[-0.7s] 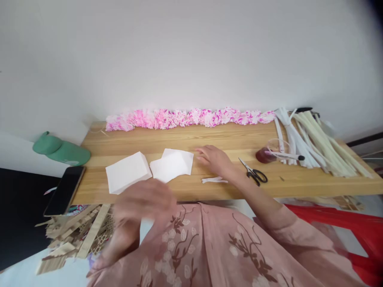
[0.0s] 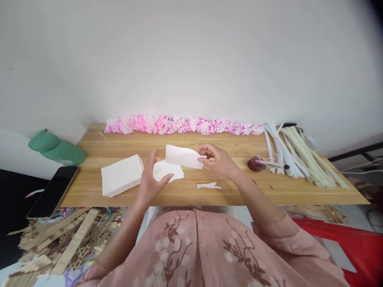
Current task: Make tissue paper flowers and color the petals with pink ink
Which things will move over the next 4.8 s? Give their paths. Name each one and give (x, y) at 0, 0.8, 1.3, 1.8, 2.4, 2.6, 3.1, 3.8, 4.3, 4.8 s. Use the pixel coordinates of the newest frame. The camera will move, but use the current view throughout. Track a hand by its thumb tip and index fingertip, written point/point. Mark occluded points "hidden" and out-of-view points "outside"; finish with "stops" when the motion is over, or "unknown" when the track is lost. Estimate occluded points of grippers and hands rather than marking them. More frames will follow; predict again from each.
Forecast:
white tissue sheet: (184, 156) (200, 159) (203, 158) stops
white tissue sheet: (169, 171) (169, 171) (164, 172) (169, 172) (169, 171) (171, 170) (176, 163) (196, 160) (200, 155) (205, 164)
thin stack of white tissues: (168, 171) (168, 171) (163, 174) (168, 174) (175, 174) stops
left hand: (171, 172)/(159, 149) (167, 153)/(169, 147) (155, 191)/(156, 185) (150, 185)/(152, 180) (157, 184)/(160, 181) (163, 180)/(164, 172) (169, 159)/(168, 160) (183, 154)/(180, 158) (188, 151)/(187, 152) (198, 161)/(197, 162)
right hand: (200, 159)/(198, 152) (213, 157)/(209, 148) (180, 178)/(179, 176) (180, 178)/(182, 179) (179, 176)/(180, 180) (180, 175)/(180, 178) (186, 165)/(185, 163) (208, 153)/(212, 160) (211, 151)/(207, 151) (206, 154)/(206, 155)

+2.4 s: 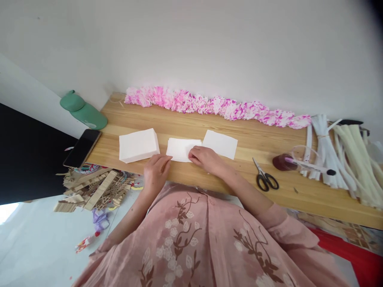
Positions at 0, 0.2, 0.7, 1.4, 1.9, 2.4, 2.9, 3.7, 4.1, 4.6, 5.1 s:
white tissue sheet: (183, 150) (185, 150) (193, 142) (219, 142) (225, 138) (229, 148) (229, 142) (227, 147) (229, 150) (227, 150) (229, 142)
left hand: (168, 160)/(172, 158) (175, 157)/(178, 151) (185, 137)/(184, 139) (201, 133)/(196, 138) (208, 131)/(206, 133) (217, 144)/(215, 145) (218, 140)/(209, 146) (218, 137)/(212, 146) (222, 139)/(218, 150) (221, 139)/(220, 148) (221, 133)/(220, 136)
right hand: (192, 157)/(192, 161) (193, 156)/(192, 159) (202, 147)/(200, 145) (231, 137)/(233, 146) (234, 137)/(228, 136) (228, 138)/(227, 139) (229, 140)/(226, 126) (235, 141)/(230, 144) (231, 138)/(229, 139) (230, 137)/(227, 134) (253, 128)/(246, 112)

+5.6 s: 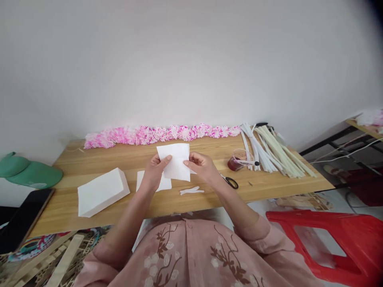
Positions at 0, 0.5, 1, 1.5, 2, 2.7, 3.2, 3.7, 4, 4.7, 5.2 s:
black-handled scissors: (230, 182) (230, 182) (230, 182) (230, 182) (230, 182) (230, 182) (230, 182) (230, 182) (225, 180) (223, 180) (214, 181)
white tissue sheet: (175, 161) (180, 168) (177, 156) (182, 159) (178, 156) (188, 162) (187, 163) (182, 157) (181, 150) (178, 151) (179, 152)
left hand: (172, 156)/(172, 153) (171, 155)/(177, 151) (173, 155)/(163, 140) (177, 159)/(169, 143) (176, 155)/(177, 151) (186, 160)/(186, 156) (188, 164)/(186, 160) (184, 156)/(182, 152) (184, 149)/(182, 145) (180, 151)/(179, 147) (180, 152)/(179, 148)
right hand: (184, 162)/(182, 160) (194, 162)/(185, 167) (191, 168)/(190, 154) (193, 163)/(193, 164) (213, 165)/(210, 166) (201, 163)/(199, 164) (199, 164)/(198, 166) (218, 169)/(216, 170) (231, 186)/(227, 181) (224, 186)/(219, 176) (211, 185)/(210, 177)

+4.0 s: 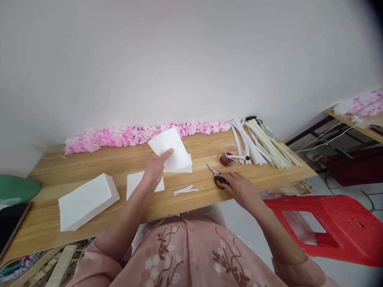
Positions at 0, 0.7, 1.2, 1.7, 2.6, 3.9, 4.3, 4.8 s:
black-handled scissors: (218, 177) (215, 178) (206, 180) (220, 177) (226, 173) stops
white tissue sheet: (171, 149) (168, 151) (169, 152) (164, 150) (170, 139) (177, 163) (177, 151) (176, 160)
left hand: (174, 149)/(172, 144) (171, 151)/(170, 146) (171, 152)/(170, 147) (165, 149)/(163, 144) (156, 146)/(158, 140) (167, 158)/(168, 155) (163, 151)/(164, 150) (167, 158)/(167, 142)
right hand: (224, 181)/(220, 177) (217, 183)/(212, 173) (204, 183)/(203, 175) (224, 181)/(217, 174) (185, 144)/(187, 143) (189, 156)/(188, 157) (188, 150)/(186, 141) (186, 154)/(182, 141)

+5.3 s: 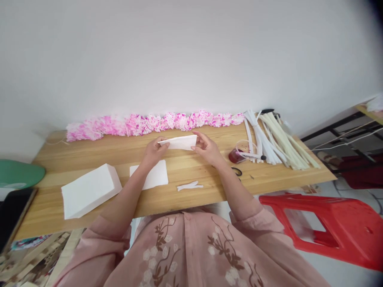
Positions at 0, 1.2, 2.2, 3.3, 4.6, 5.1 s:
white tissue sheet: (180, 143) (178, 146) (179, 148) (191, 131) (187, 154) (187, 154)
left hand: (169, 144)/(168, 144) (172, 146)/(170, 145) (171, 147)/(170, 143) (160, 139)/(159, 135) (178, 166)/(177, 169) (177, 162)/(174, 167)
right hand: (191, 148)/(191, 132) (190, 148)/(190, 146) (191, 148)/(190, 146) (203, 132)/(198, 129) (196, 167)/(195, 168) (196, 165)/(196, 166)

